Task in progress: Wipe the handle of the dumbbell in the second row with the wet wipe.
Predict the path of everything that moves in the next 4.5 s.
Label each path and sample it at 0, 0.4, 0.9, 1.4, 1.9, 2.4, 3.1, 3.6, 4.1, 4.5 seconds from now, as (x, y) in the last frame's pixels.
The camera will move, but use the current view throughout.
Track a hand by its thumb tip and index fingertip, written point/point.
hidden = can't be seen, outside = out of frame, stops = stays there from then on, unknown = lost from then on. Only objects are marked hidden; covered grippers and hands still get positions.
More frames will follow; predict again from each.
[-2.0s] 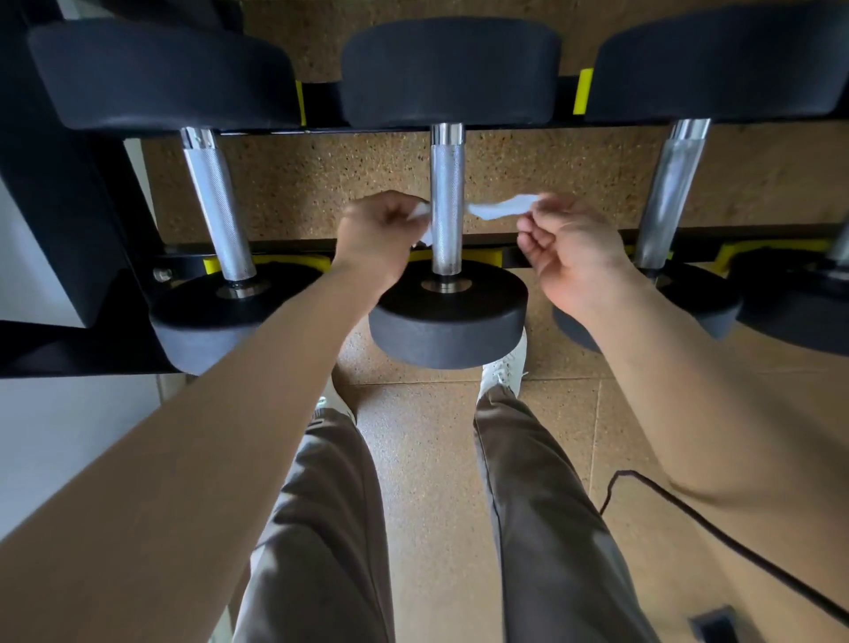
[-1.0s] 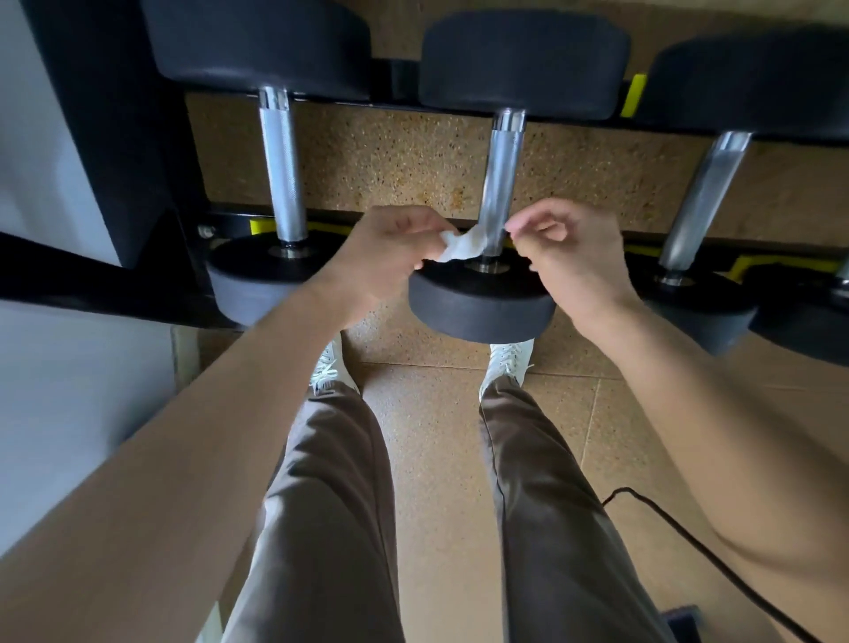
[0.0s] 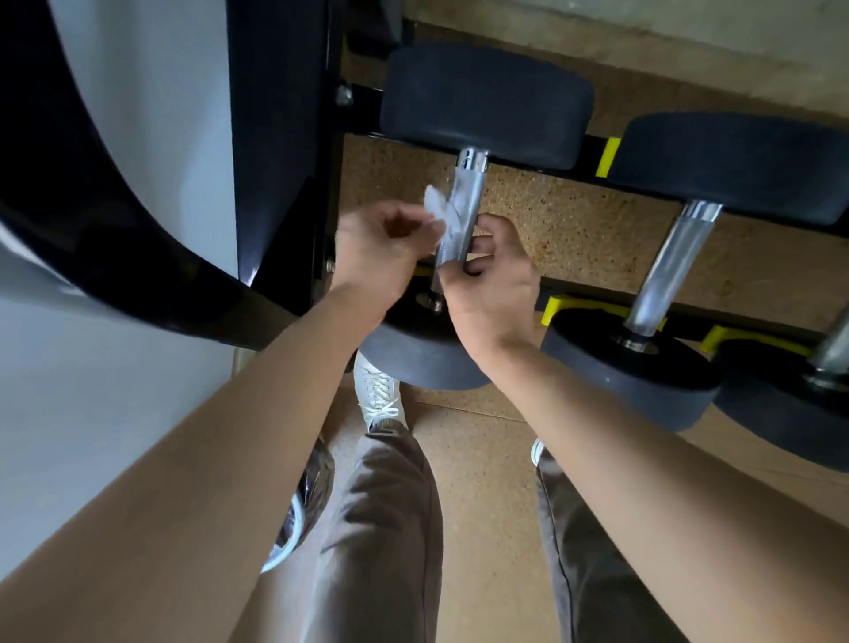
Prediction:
white wet wipe: (442, 211) (459, 174) (468, 259) (472, 265) (452, 257) (462, 197) (460, 223) (473, 166) (476, 183) (467, 242)
left hand: (440, 228)/(435, 221) (445, 194)/(443, 184) (451, 249)/(451, 232) (441, 248)/(439, 231) (451, 265)/(456, 199) (421, 207)/(439, 194) (432, 229)/(430, 215) (439, 173)/(430, 164) (434, 184)/(425, 176) (423, 249)/(418, 236)
right hand: (447, 256)/(470, 220) (469, 260)/(477, 219) (472, 262)/(470, 237) (467, 284)/(466, 281) (462, 278)/(466, 274) (483, 212)/(506, 216) (486, 230)/(506, 222) (521, 191)/(523, 175) (524, 200)/(527, 193) (519, 253)/(527, 244)

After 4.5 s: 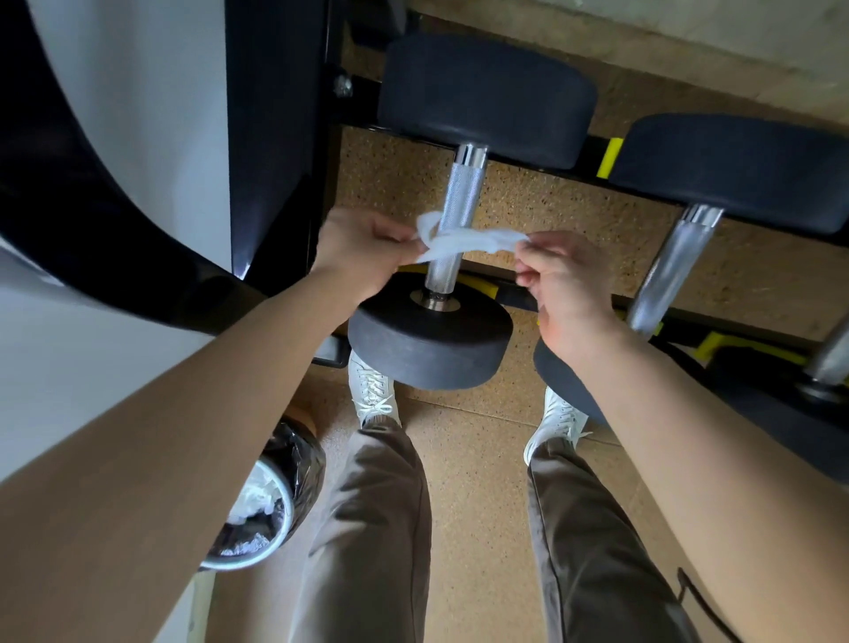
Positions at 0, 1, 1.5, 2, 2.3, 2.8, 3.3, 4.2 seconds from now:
white wet wipe: (464, 240) (443, 294) (537, 217) (491, 203) (495, 170) (445, 163) (439, 190) (440, 290)
left hand: (419, 245)/(415, 232) (393, 285)/(402, 244) (407, 206)/(424, 195) (452, 155)/(465, 176) (454, 162)/(444, 160) (417, 173)/(421, 171) (397, 209)/(395, 203) (403, 298)/(416, 295)
right hand: (517, 253)/(524, 244) (486, 307)/(470, 283) (529, 225)/(536, 214) (479, 186)/(472, 174) (515, 169)/(520, 170) (491, 168)/(496, 167) (489, 201)/(496, 195) (446, 297)/(451, 288)

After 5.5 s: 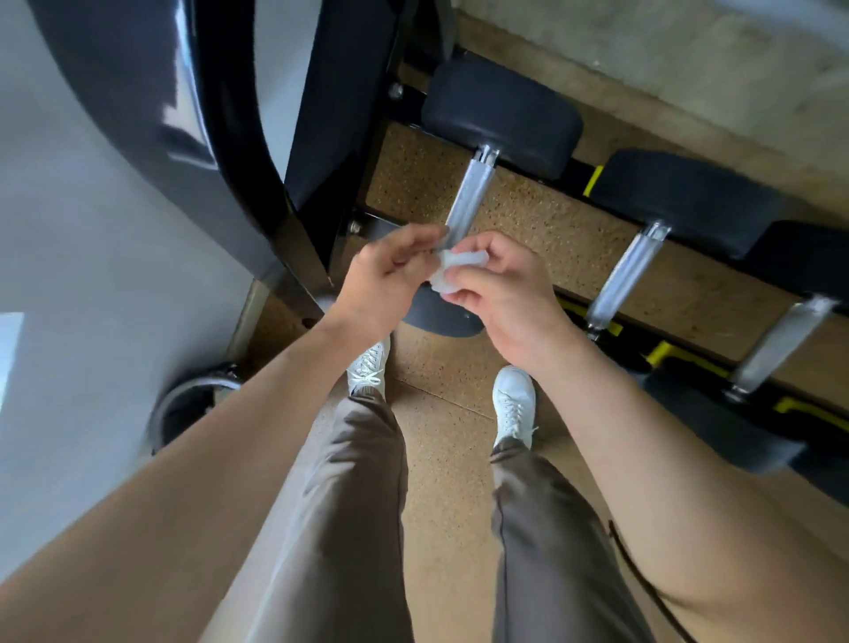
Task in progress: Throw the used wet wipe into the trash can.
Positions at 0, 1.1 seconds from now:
white wet wipe: (455, 268) (171, 630)
left hand: (431, 259)/(447, 244) (175, 630)/(198, 602)
right hand: (443, 278)/(453, 258) (162, 636)/(163, 618)

